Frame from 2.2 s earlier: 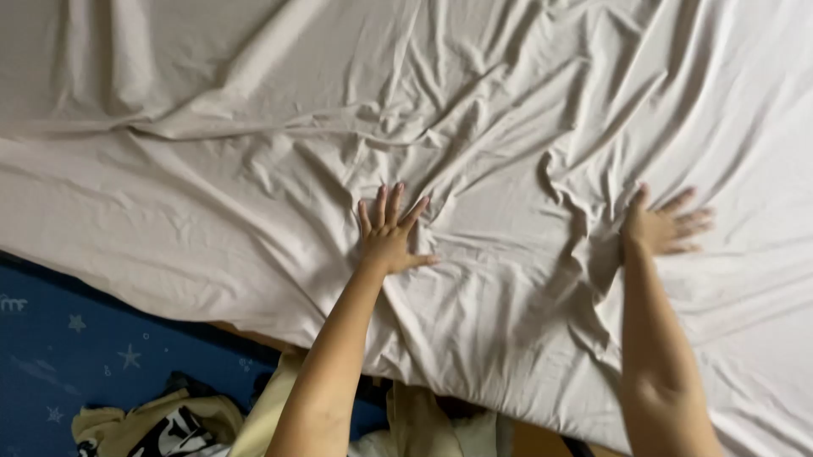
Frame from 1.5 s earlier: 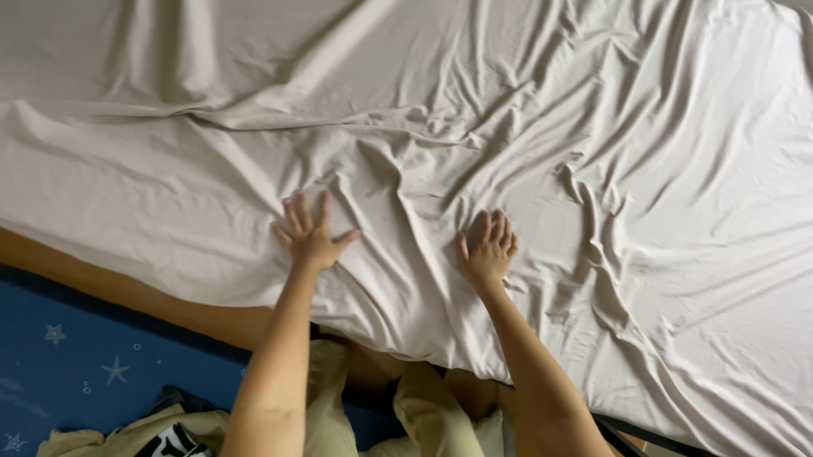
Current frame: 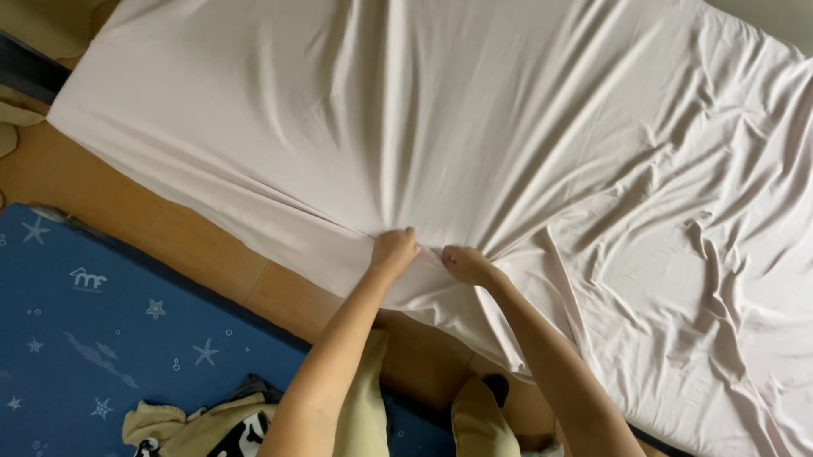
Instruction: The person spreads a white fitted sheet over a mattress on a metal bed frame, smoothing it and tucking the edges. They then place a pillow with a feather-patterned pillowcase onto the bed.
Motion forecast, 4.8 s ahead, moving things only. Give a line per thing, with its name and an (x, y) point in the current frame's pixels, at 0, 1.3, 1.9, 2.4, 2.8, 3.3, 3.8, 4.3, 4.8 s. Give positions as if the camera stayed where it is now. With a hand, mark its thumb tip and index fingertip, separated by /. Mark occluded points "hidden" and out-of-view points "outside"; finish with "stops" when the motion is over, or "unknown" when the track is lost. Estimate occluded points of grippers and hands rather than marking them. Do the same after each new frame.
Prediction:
white fitted sheet: (470, 165) (410, 81) (406, 33) (395, 14) (395, 39) (398, 42) (390, 23) outside (383, 18)
left hand: (418, 245)/(410, 240) (284, 122)/(278, 80) (288, 18)/outside outside outside outside outside outside outside
right hand: (444, 257)/(445, 261) (293, 136)/(316, 97) (277, 49)/(307, 10) outside outside/(322, 0) (314, 9)/(327, 23) outside outside outside/(262, 6)

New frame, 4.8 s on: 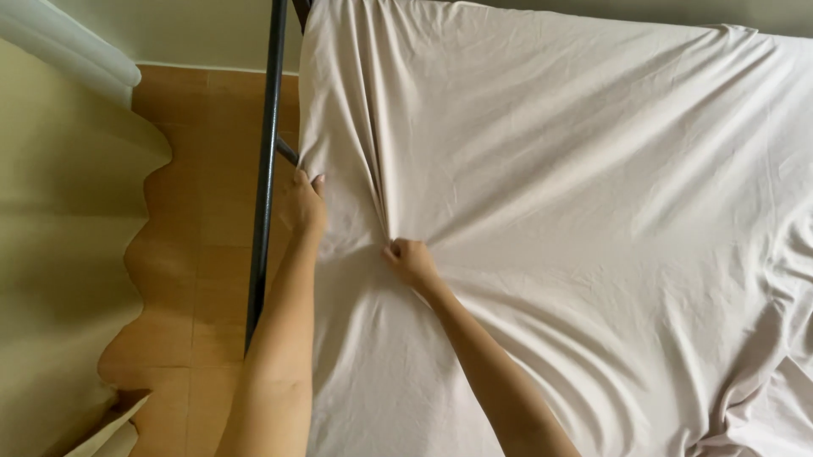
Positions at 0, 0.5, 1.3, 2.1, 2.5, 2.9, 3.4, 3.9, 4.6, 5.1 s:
white fitted sheet: (559, 235) (538, 217) (507, 163) (508, 152) (518, 153) (544, 144) (544, 141) (553, 194) (564, 214) (571, 217)
left hand: (322, 176)/(299, 175) (304, 189)/(291, 186) (377, 192)/(312, 175) (376, 199)/(310, 181) (375, 200)/(310, 185) (374, 198)/(310, 185) (376, 197)/(312, 182) (373, 200)/(308, 182) (294, 191)/(295, 198) (318, 203)/(317, 202)
right hand: (384, 248)/(394, 254) (351, 148)/(358, 134) (334, 40)/(338, 55) (329, 10)/(334, 11) (330, 17)/(333, 13) (444, 5)/(452, 5) outside (335, 152)/(328, 121) (402, 210)/(410, 175) (408, 212)/(415, 177)

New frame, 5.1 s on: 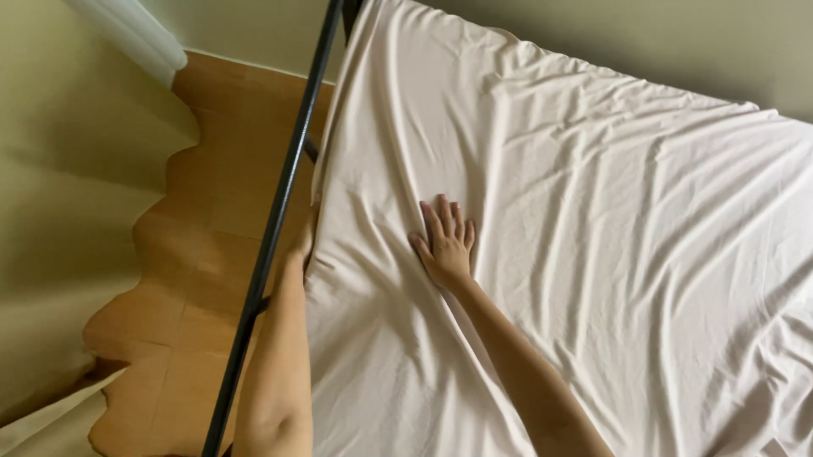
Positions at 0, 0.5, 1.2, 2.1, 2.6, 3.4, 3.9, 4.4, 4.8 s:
white fitted sheet: (572, 267) (614, 263) (614, 236) (562, 249) (551, 253) (550, 273) (572, 287) (584, 296) (589, 317)
left hand: (331, 214)/(330, 213) (341, 253)/(331, 244) (374, 274)/(363, 263) (346, 273)/(346, 265) (287, 315)/(297, 306) (280, 257)/(290, 258) (305, 253)/(307, 254) (318, 287)/(293, 280) (346, 346)/(311, 314)
right hand: (415, 236)/(426, 204) (351, 30)/outside outside (335, 189)/(347, 177) (310, 215)/(315, 180) (326, 276)/(340, 239) (334, 297)/(334, 289) (410, 356)/(418, 321) (435, 369)/(458, 326)

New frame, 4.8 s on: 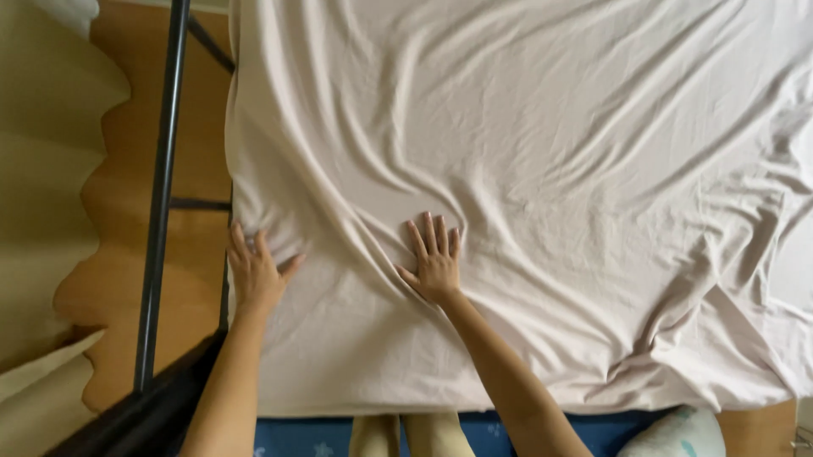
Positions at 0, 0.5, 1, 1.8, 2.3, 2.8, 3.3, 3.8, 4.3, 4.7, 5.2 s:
white fitted sheet: (533, 190) (495, 220) (483, 224) (481, 215) (468, 249) (454, 259) (434, 261) (447, 254) (444, 254) (476, 235) (525, 241)
left hand: (299, 257)/(257, 229) (278, 332)/(254, 310) (253, 345)/(241, 340) (239, 347)/(235, 349) (241, 414)/(234, 414) (242, 407)/(244, 409) (244, 388)/(243, 392) (253, 370)/(265, 364) (246, 377)/(251, 373) (246, 378)/(245, 378) (386, 313)/(354, 283)
right hand: (392, 266)/(410, 223) (303, 330)/(310, 299) (270, 339)/(275, 339) (288, 386)/(282, 371) (268, 410)/(275, 404) (285, 391)/(291, 383) (295, 423)/(294, 409) (293, 407)/(294, 402) (304, 360)/(301, 360) (407, 271)/(419, 261) (438, 290)/(446, 283)

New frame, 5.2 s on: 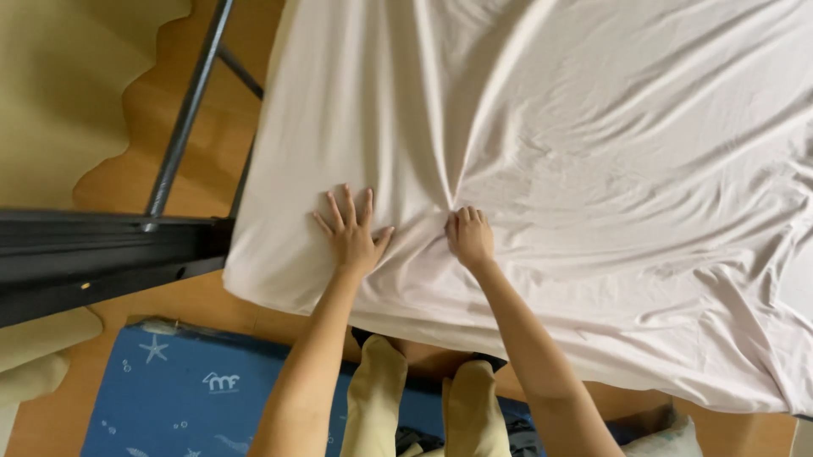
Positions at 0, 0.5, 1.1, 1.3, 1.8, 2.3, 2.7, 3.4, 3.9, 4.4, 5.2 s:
white fitted sheet: (546, 178) (580, 181) (659, 202) (646, 198) (612, 170) (643, 166) (666, 178) (689, 159) (711, 129) (694, 118) (723, 114)
left hand: (392, 227)/(367, 189) (501, 266)/(493, 216) (631, 258)/(620, 217) (606, 254)/(591, 212) (632, 249)/(607, 199) (677, 205)/(663, 162) (701, 197)/(677, 147) (756, 165)/(732, 102) (753, 137)/(738, 73) (773, 104)/(760, 39) (780, 85)/(756, 42)
right hand: (448, 222)/(456, 218) (623, 226)/(671, 238) (672, 252)/(677, 258) (666, 257)/(673, 261) (687, 214)/(731, 205) (716, 149)/(728, 162) (731, 118)/(730, 125) (770, 112)/(790, 99) (798, 35)/(787, 44) (797, 31)/(789, 47) outside

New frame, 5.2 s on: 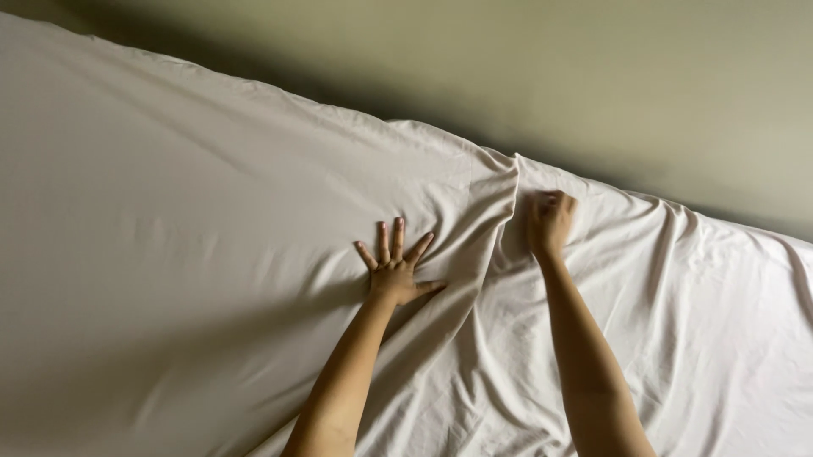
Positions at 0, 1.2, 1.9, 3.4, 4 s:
white fitted sheet: (406, 305) (473, 320) (453, 370) (382, 433) outside
left hand: (444, 288)/(427, 231) (438, 279)/(420, 228) (442, 394)/(431, 316) outside outside
right hand: (530, 193)/(553, 194) (546, 327)/(578, 330) (541, 344)/(548, 346) outside outside

